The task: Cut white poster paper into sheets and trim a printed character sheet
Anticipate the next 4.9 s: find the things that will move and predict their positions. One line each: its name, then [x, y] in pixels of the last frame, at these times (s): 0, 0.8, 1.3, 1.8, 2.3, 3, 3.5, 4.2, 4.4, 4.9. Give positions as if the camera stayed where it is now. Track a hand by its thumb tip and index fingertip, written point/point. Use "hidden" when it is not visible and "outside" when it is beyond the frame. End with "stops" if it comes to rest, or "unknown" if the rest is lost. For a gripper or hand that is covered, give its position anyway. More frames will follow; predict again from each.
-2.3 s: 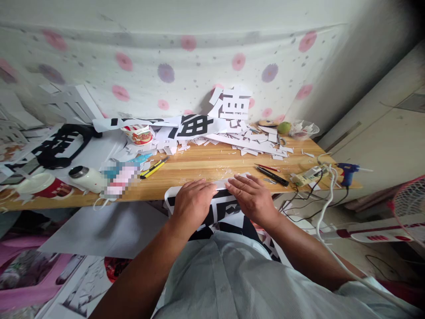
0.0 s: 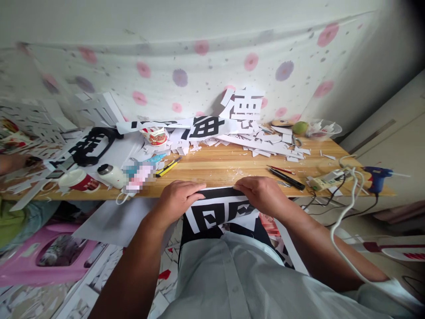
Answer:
left hand: [204, 195]/[208, 187] [193, 194]/[195, 189] [192, 194]/[195, 191] [191, 195]/[194, 191] [192, 194]/[195, 189] [189, 193]/[191, 190] [189, 193]/[189, 189] [188, 191]/[188, 187] [188, 189]/[188, 185] [189, 187]/[190, 182]
right hand: [238, 186]/[238, 191] [235, 188]/[236, 193] [235, 189]/[236, 193] [235, 189]/[236, 193] [237, 189]/[237, 193] [250, 187]/[246, 190] [259, 188]/[259, 188] [258, 186]/[258, 182] stops

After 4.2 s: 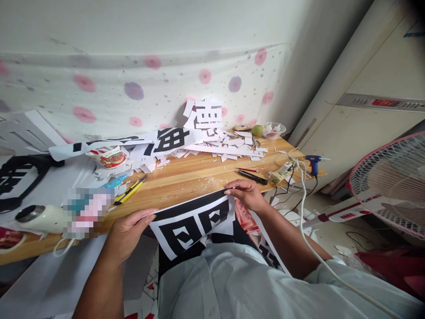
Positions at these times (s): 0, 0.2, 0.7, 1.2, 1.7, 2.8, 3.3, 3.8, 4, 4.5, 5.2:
left hand: [154, 216]/[155, 211] [154, 214]/[156, 208] [156, 211]/[157, 204] [157, 211]/[158, 204] [156, 212]/[158, 205] [157, 210]/[170, 201] [156, 212]/[163, 204] [157, 211]/[161, 205] [157, 211]/[161, 205] [156, 209]/[162, 205] [160, 209]/[169, 205]

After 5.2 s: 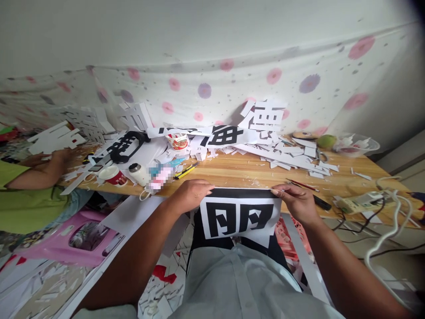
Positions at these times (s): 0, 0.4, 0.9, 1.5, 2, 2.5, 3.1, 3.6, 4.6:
left hand: [211, 191]/[218, 190] [222, 189]/[214, 193] [223, 190]/[218, 193] [223, 189]/[230, 191] [230, 189]/[230, 194] stops
right hand: [273, 191]/[275, 190] [274, 192]/[275, 190] [274, 191]/[275, 190] [273, 190]/[275, 190] [272, 190]/[274, 190] [261, 184]/[256, 179] [243, 194]/[236, 184] [270, 184]/[265, 179] [277, 189]/[274, 192]

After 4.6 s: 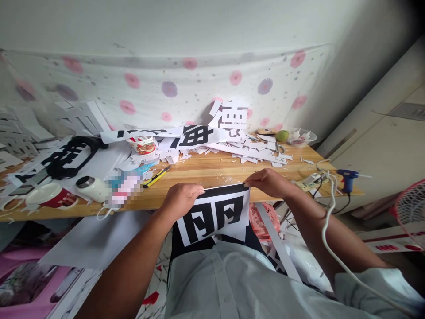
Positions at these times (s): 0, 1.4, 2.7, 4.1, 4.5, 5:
white paper sheet printed with black character 丽: [214, 214] [213, 217] [215, 212] [218, 201] stops
left hand: [202, 191]/[204, 195] [179, 197]/[183, 196] [182, 203]/[184, 204] [192, 176]/[187, 180] [206, 176]/[204, 167] [211, 179]/[207, 169]
right hand: [246, 184]/[244, 187] [214, 189]/[214, 193] [214, 184]/[215, 188] [213, 167]/[219, 166] [210, 170]/[216, 168] [211, 169]/[215, 168]

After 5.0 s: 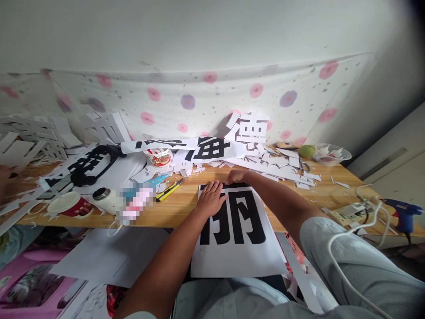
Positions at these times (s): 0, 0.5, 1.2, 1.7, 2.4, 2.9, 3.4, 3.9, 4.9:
left hand: [226, 196]/[222, 184] [227, 197]/[223, 184] [226, 197]/[222, 185] [226, 196]/[222, 185] [221, 195]/[211, 184] [218, 195]/[212, 184] [219, 194]/[211, 183] [218, 192]/[210, 183] [237, 195]/[232, 184]

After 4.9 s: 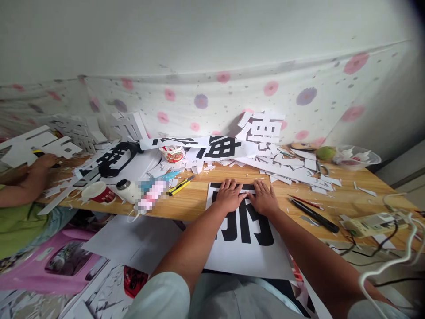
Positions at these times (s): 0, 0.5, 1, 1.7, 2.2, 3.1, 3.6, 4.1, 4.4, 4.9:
left hand: [246, 194]/[241, 183] [228, 191]/[221, 180] [227, 191]/[221, 180] [225, 189]/[221, 180] [222, 192]/[214, 181] [217, 199]/[215, 188] [220, 196]/[215, 186] [227, 197]/[221, 185] stops
right hand: [248, 191]/[254, 182] [247, 191]/[254, 182] [233, 191]/[236, 180] [249, 192]/[254, 181] stops

